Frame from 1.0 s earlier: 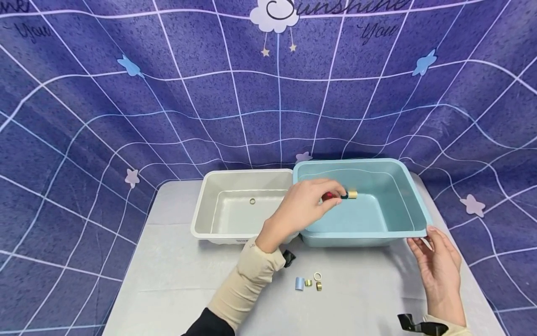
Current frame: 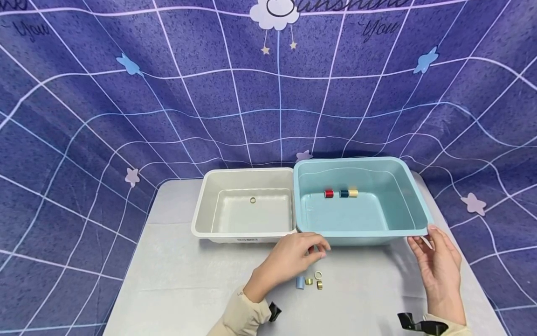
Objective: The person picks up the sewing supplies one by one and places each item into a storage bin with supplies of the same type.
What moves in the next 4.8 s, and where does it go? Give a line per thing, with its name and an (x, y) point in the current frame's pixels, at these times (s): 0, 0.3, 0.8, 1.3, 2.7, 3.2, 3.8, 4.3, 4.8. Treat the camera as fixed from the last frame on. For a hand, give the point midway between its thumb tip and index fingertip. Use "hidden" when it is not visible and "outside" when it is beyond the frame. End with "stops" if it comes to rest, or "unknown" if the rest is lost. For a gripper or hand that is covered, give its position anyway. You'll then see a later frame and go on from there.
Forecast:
light blue thread spool: (300, 283) (300, 283) (300, 283) (300, 281) (303, 275) (306, 269) (316, 261) (321, 240) (324, 220)
left hand: (323, 252) (314, 261) (303, 273) (300, 281) (301, 276) (304, 269) (315, 261) (318, 240) (322, 219)

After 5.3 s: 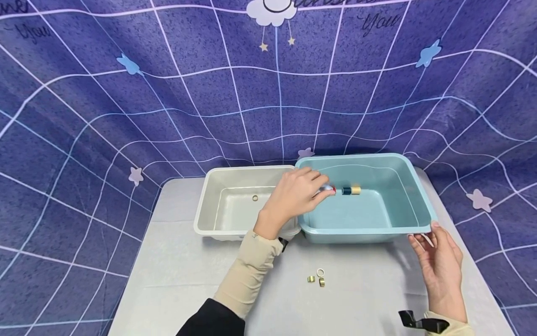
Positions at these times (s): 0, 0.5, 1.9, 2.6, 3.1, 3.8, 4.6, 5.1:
light blue thread spool: (327, 189) (332, 166) hidden hidden hidden hidden hidden hidden
left hand: (325, 188) (332, 168) (357, 180) (348, 192) (347, 192) (349, 193) (346, 193) (344, 191)

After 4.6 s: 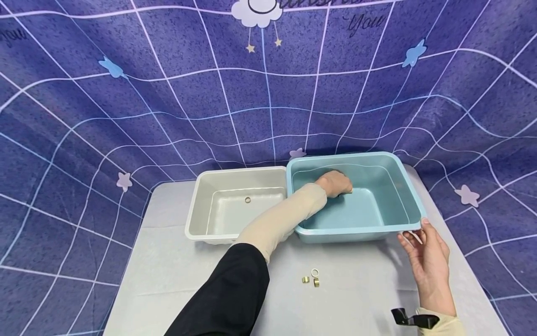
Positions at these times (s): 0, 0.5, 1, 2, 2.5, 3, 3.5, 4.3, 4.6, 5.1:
left hand: (338, 193) (336, 191) (337, 190) (348, 198) (353, 203) (353, 222) (343, 243) (318, 266) (309, 270) (302, 277)

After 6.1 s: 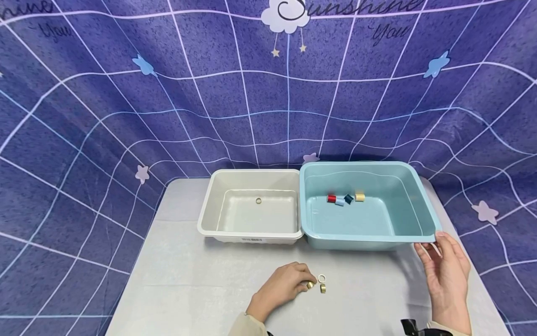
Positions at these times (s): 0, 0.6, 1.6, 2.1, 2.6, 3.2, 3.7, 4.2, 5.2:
gold thimble ring: (310, 285) (308, 281) (298, 267) (284, 245) (273, 228) (268, 213) (267, 203) (267, 199) (268, 177)
left hand: (307, 287) (307, 283) (295, 268) (280, 248) (270, 231) (266, 214) (263, 207) (264, 202) (263, 180)

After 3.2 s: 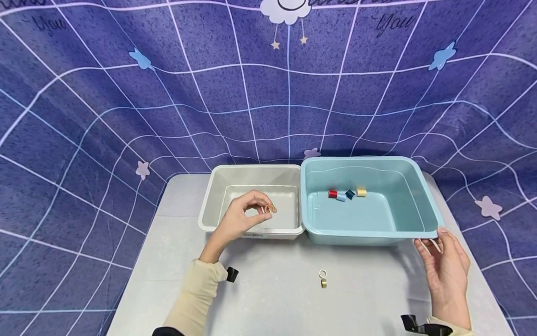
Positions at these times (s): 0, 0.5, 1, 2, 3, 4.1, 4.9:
gold thimble ring: (268, 210) (267, 200) (267, 196) (268, 174) (275, 173) (258, 194) (251, 200)
left hand: (266, 211) (264, 204) (264, 198) (264, 176) (270, 174) (251, 194) (245, 200)

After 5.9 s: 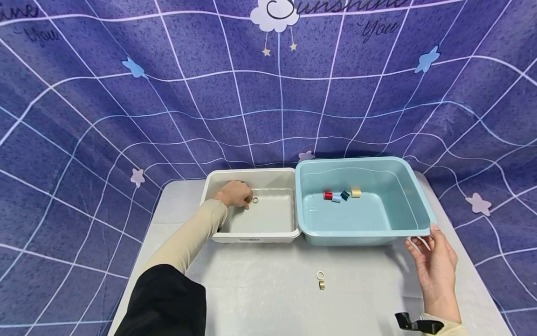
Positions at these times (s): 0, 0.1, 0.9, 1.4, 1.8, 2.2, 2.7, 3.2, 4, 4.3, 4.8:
left hand: (240, 206) (240, 206) (237, 200) (239, 193) (238, 189) (240, 190) (244, 197) (250, 206) (263, 223) (273, 239) (286, 258)

